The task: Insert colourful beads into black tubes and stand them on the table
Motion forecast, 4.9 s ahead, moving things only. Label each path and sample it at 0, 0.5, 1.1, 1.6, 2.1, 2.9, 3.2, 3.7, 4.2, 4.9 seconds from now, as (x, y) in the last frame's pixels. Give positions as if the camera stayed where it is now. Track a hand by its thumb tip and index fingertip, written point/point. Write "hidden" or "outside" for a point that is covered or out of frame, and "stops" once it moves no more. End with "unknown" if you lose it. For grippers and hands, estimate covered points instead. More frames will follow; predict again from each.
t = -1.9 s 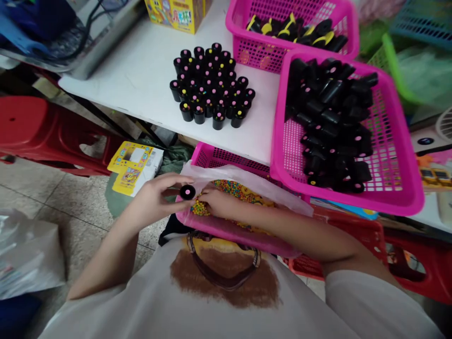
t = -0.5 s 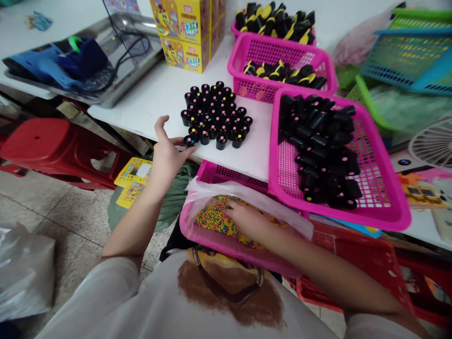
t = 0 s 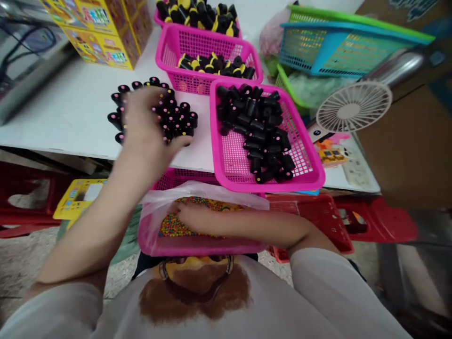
black tube with pink tip: hidden hidden (167, 229) (173, 219) (136, 187) (134, 152) (133, 140) stops
black tube with yellow tip: hidden hidden hidden hidden hidden hidden hidden (225, 120) (170, 234) (175, 219)
left hand: (194, 142)/(177, 101) (256, 158)/(260, 167) (168, 235)/(174, 220) (177, 224)/(182, 209) (142, 193)/(138, 179) unknown
right hand: (187, 218)/(183, 223) (179, 226)/(168, 231) (184, 216)/(172, 216) (180, 216)/(168, 220) (205, 212)/(182, 218) (180, 224)/(179, 227) (170, 227)/(169, 232) (176, 226)/(164, 230) (187, 222)/(179, 219) (185, 221)/(173, 229)

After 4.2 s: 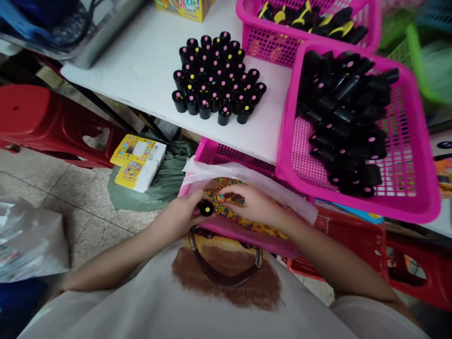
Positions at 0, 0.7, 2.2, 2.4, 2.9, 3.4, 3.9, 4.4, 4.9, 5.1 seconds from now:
black tube with yellow tip: (206, 208) (211, 195) (170, 89) stops
black tube with pink tip: hidden hidden hidden hidden (219, 174) (208, 200) (201, 191) (150, 97) (159, 81) (160, 81)
small pink bead scoop: hidden hidden hidden hidden hidden (212, 197) (227, 196) hidden hidden hidden
left hand: (213, 214)/(209, 204) (217, 203)/(222, 189) (321, 155)/(336, 150) (327, 149)/(335, 151) (243, 183)/(232, 174) (218, 201)/(218, 200) (214, 195)/(213, 182) (166, 96)/(132, 65) (173, 85)/(133, 50) (238, 56)/outside
right hand: (222, 202)/(215, 197) (227, 202)/(212, 205) (201, 202)/(199, 207) (203, 203)/(199, 205) (214, 201)/(205, 198) (222, 196)/(207, 199) (239, 196)/(217, 194) (224, 203)/(218, 205) (221, 196)/(214, 194) (207, 203)/(204, 205)

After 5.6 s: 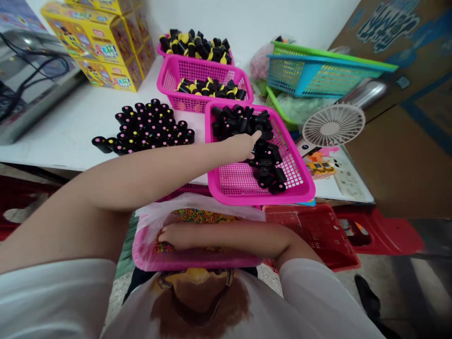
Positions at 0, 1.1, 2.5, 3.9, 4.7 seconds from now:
black tube with pink tip: hidden (164, 230) (147, 235) (102, 155) hidden
left hand: (247, 157)/(252, 142) (166, 234)/(170, 219) (151, 237)/(156, 228) (116, 162)/(73, 135) (134, 149)/(104, 110)
right hand: (173, 243)/(167, 249) (188, 233)/(175, 232) (182, 243)/(178, 248) (199, 239)/(176, 244) (191, 246)/(179, 252)

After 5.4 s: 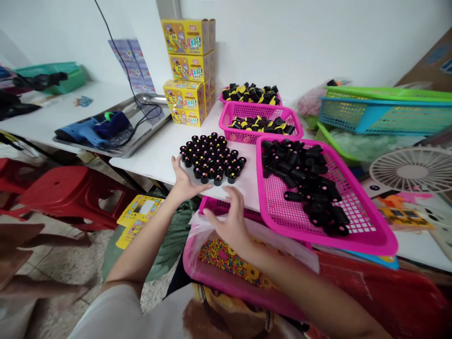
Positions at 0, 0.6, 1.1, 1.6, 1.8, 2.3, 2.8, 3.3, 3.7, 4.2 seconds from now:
bunch of upright black tubes: (213, 157) (212, 157) (209, 156) (207, 153) (206, 152) (206, 147) (206, 148) (214, 145) (213, 144) (206, 149)
left hand: (212, 189)/(180, 155) (226, 185)/(203, 155) (217, 181)/(197, 149) (213, 178)/(195, 147) (210, 176)/(193, 146) (204, 172)/(188, 141) (204, 173)/(185, 140) (219, 128)/(216, 124) (217, 128)/(214, 124) (280, 127)/(284, 125)
right hand: (210, 209)/(222, 189) (249, 154)/(244, 150) unknown

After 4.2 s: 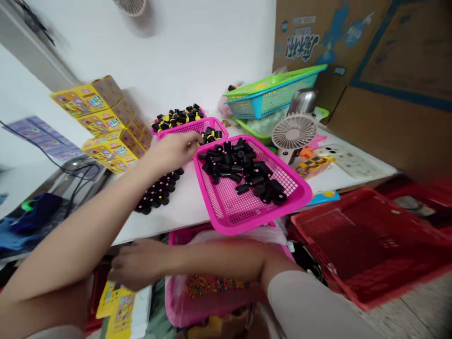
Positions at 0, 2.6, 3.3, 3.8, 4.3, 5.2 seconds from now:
black tube with pink tip: hidden hidden hidden (235, 198) (182, 243) (176, 293)
pink basket of black tubes: (247, 181) (219, 180) (242, 186) (242, 175) stops
left hand: (192, 146)/(197, 141) (166, 162)/(171, 157) (201, 177)/(195, 166) (234, 208)/(241, 202) (192, 254)/(186, 233) (180, 301)/(177, 281)
right hand: (119, 274)/(120, 278) (254, 218)/(244, 220) (267, 223)/(258, 222) (260, 266)/(248, 272) (215, 284)/(217, 287) (202, 294)/(195, 309)

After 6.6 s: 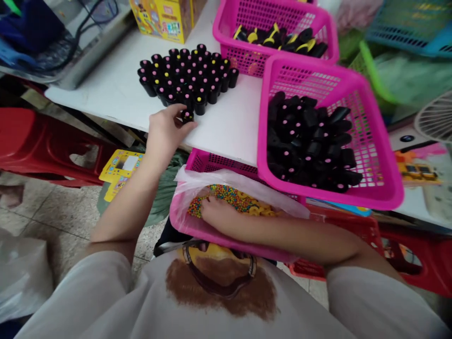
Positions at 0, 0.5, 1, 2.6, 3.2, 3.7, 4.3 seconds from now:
black tube with pink tip: hidden hidden (247, 154) (168, 127) (180, 117) stops
black tube with pink tip: hidden hidden hidden hidden hidden (300, 141) (202, 209)
left hand: (196, 126)/(185, 106) (299, 174)/(289, 149) (247, 163)/(236, 74) (176, 137)/(157, 106) (289, 168)/(298, 158) (265, 163)/(272, 138) (205, 213)/(206, 205)
right hand: (207, 210)/(206, 212) (196, 209)/(190, 213) (208, 215)/(198, 212) (222, 216)/(214, 220) (196, 210)/(188, 214) (198, 214)/(189, 213) (217, 200)/(202, 197)

